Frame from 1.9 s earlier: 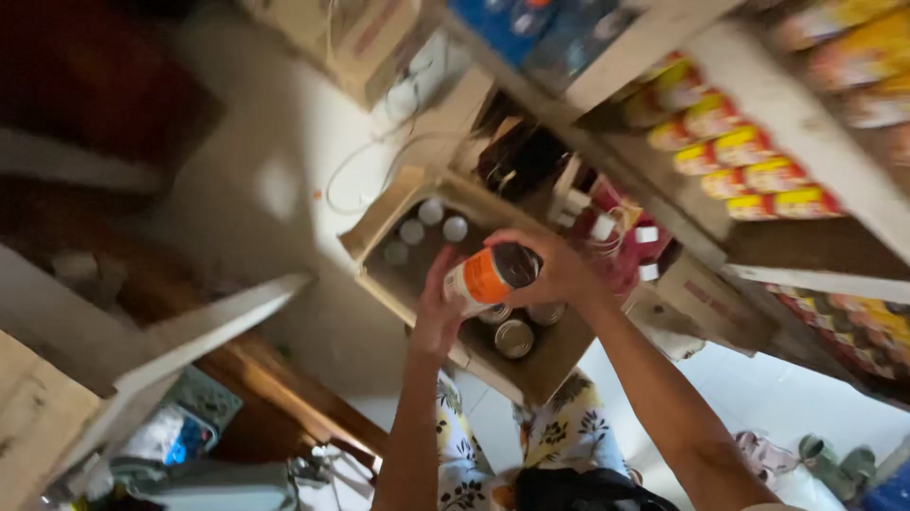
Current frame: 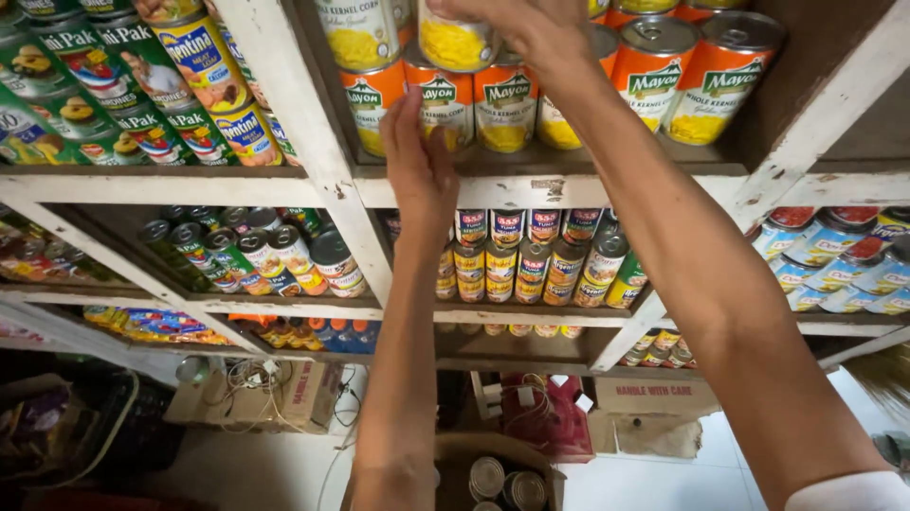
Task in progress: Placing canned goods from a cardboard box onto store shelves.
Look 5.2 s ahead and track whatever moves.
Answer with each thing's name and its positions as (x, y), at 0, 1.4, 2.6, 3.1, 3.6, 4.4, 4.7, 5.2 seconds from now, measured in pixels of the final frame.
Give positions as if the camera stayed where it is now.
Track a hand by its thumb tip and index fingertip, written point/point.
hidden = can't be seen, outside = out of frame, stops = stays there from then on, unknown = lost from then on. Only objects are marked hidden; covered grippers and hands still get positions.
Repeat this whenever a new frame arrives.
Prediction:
orange Mayon corn can: (458, 31) (425, 22) (423, 25) (425, 23) (424, 17) (431, 27) stops
left hand: (438, 133)/(415, 91) (453, 116)/(407, 69) (461, 128)/(398, 84) (458, 131)/(397, 85) (459, 134)/(398, 72) (461, 133)/(404, 73) (462, 132)/(405, 73) (470, 133)/(403, 92)
right hand: (467, 1)/(450, 0) (403, 24)/(459, 29) (428, 73)/outside (431, 72)/(436, 6) (423, 47)/(452, 1) (442, 30)/(475, 2) (496, 123)/(516, 110) (497, 141)/(513, 149)

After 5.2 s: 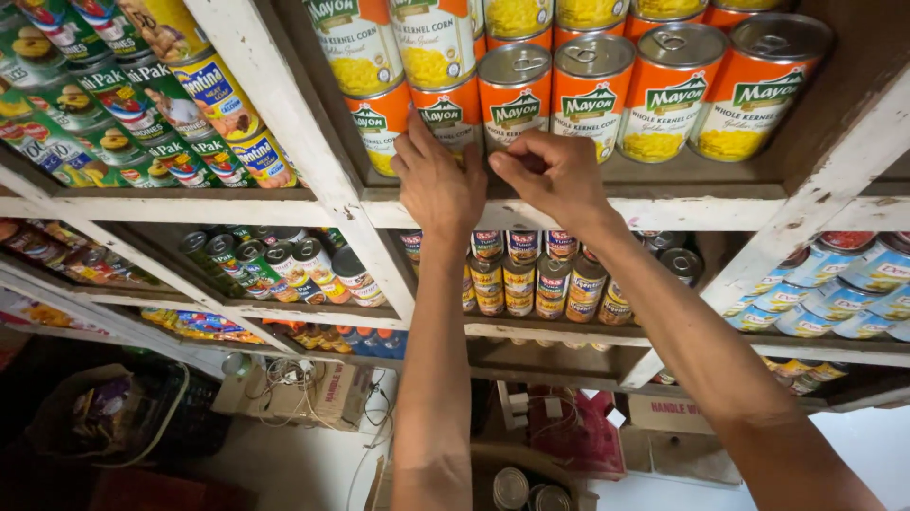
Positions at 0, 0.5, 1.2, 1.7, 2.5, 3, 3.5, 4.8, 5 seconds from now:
left hand: (475, 149)/(407, 112) (470, 151)/(416, 120) outside outside outside outside outside outside outside
right hand: (497, 159)/(514, 166) (496, 148)/(523, 169) (505, 215)/(529, 221) (490, 480)/(486, 467) outside outside outside outside outside

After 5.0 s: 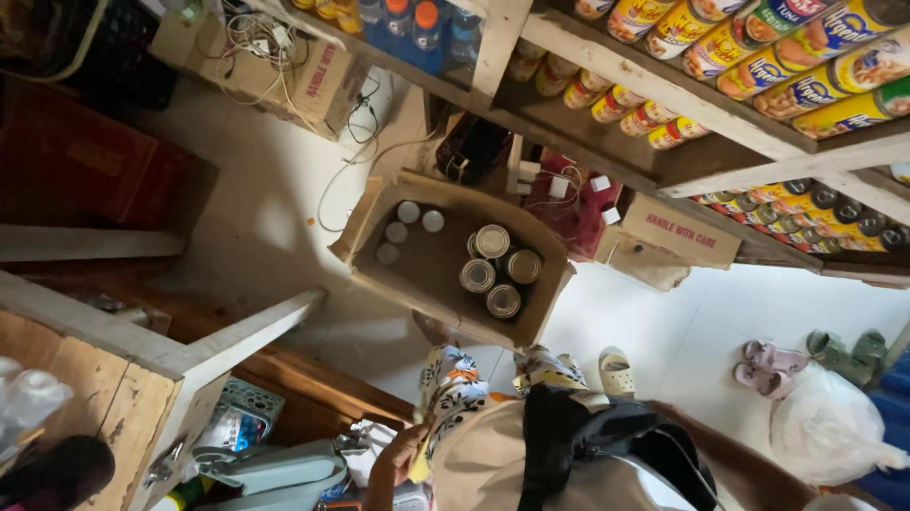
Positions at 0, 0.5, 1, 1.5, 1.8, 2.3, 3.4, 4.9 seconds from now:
orange Mayon corn can: (432, 221) (432, 221) (432, 221) (432, 221) (432, 221) (432, 221) (432, 221) (459, 207)
left hand: (426, 418)/(436, 418) (501, 385)/(496, 384) (490, 381)/(493, 377) (502, 384)/(496, 376) (500, 382)/(497, 371) (536, 395)/(535, 383) (480, 253)/(472, 249) (483, 229)/(462, 212)
right hand: (624, 412)/(612, 409) (580, 375)/(573, 377) (595, 378)/(583, 372) (591, 386)/(590, 388) (561, 383)/(551, 382) (559, 377)/(549, 376) (525, 214)/(529, 197) (531, 200)/(536, 178)

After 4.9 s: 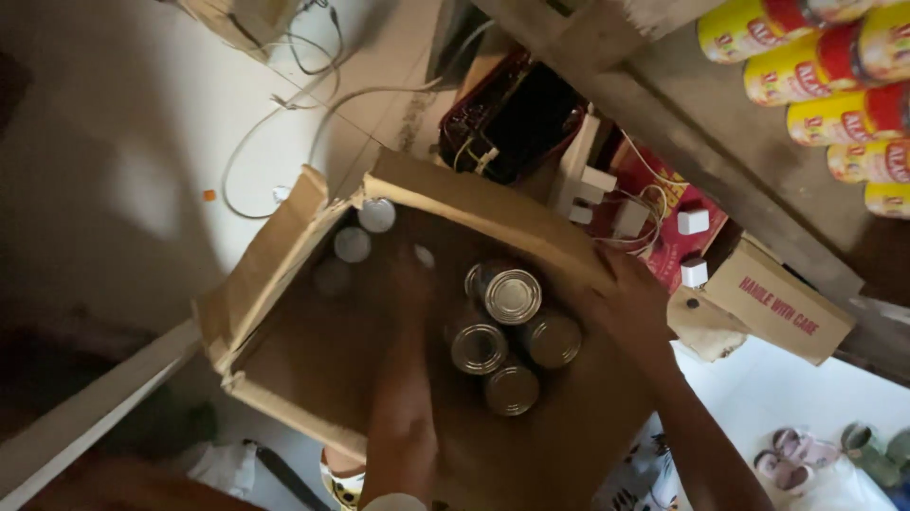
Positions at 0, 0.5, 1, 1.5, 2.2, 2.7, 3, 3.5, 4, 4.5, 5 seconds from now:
orange Mayon corn can: (419, 258) (441, 357) outside hidden hidden hidden hidden hidden hidden hidden hidden
left hand: (455, 276)/(422, 244) (464, 355)/(422, 321) outside unknown
right hand: (581, 288)/(599, 243) (578, 347)/(595, 304) outside unknown

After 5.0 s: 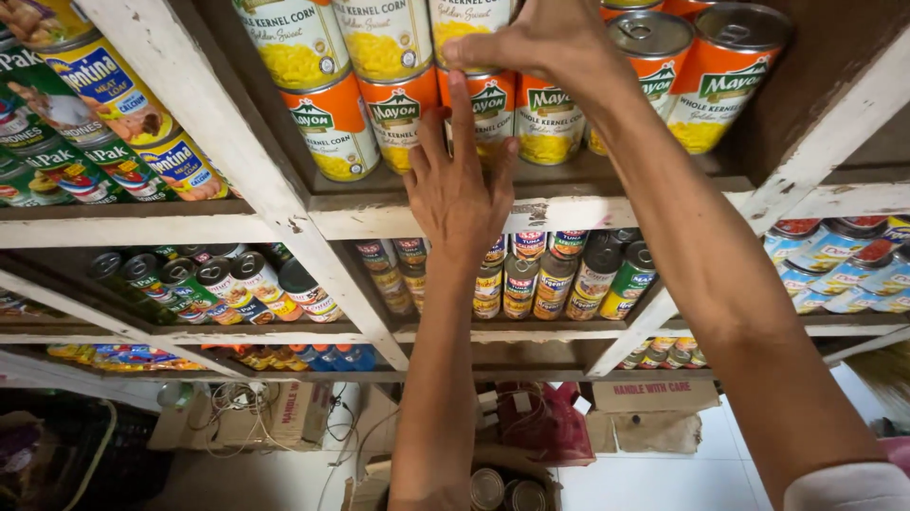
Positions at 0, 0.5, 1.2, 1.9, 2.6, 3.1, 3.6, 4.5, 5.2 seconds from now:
orange Mayon corn can: (473, 31) (471, 44) (465, 56) (476, 61) (498, 22) stops
left hand: (514, 142)/(453, 78) (511, 145)/(450, 80) (506, 143)/(430, 90) (478, 143)/(408, 105) (379, 147)/(356, 151) (368, 141)/(349, 147) (449, 133)/(378, 113) (462, 132)/(377, 120) (519, 131)/(454, 121)
right hand: (459, 47)/(499, 47) (475, 47)/(470, 43) (471, 74)/(477, 65) (488, 105)/(526, 66) (540, 145)/(559, 130) (538, 142)/(557, 143) (531, 150)/(552, 149) (536, 154)/(530, 134) (539, 159)/(541, 146)

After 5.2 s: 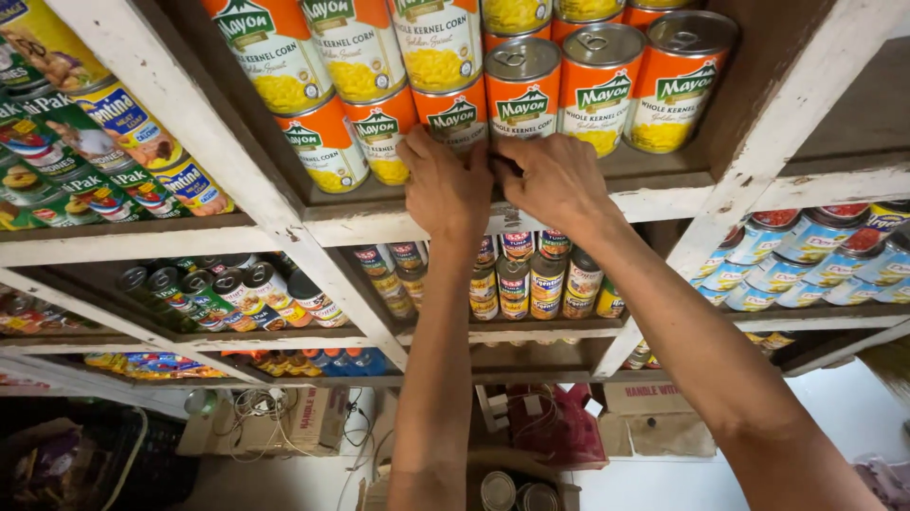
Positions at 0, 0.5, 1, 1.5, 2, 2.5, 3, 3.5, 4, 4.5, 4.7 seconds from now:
orange Mayon corn can: (439, 41) (439, 41) (439, 41) (439, 41) (439, 41) (432, 21) (434, 33) stops
left hand: (485, 142)/(425, 135) (483, 144)/(424, 131) (491, 146)/(474, 147) (502, 155)/(486, 134) (488, 136)/(418, 129) (481, 136)/(419, 125) (471, 132)/(414, 130) (358, 152)/(332, 141) (350, 153)/(321, 146) (345, 155)/(329, 149) (374, 157)/(356, 152)
right hand: (501, 166)/(504, 154) (502, 162)/(507, 159) (558, 93)/(572, 70) (500, 112)/(513, 44) (498, 111)/(510, 37) (430, 79)/outside (440, 102)/outside (486, 149)/(507, 111) (478, 157)/(496, 121) (479, 157)/(496, 121) (478, 156)/(496, 130)

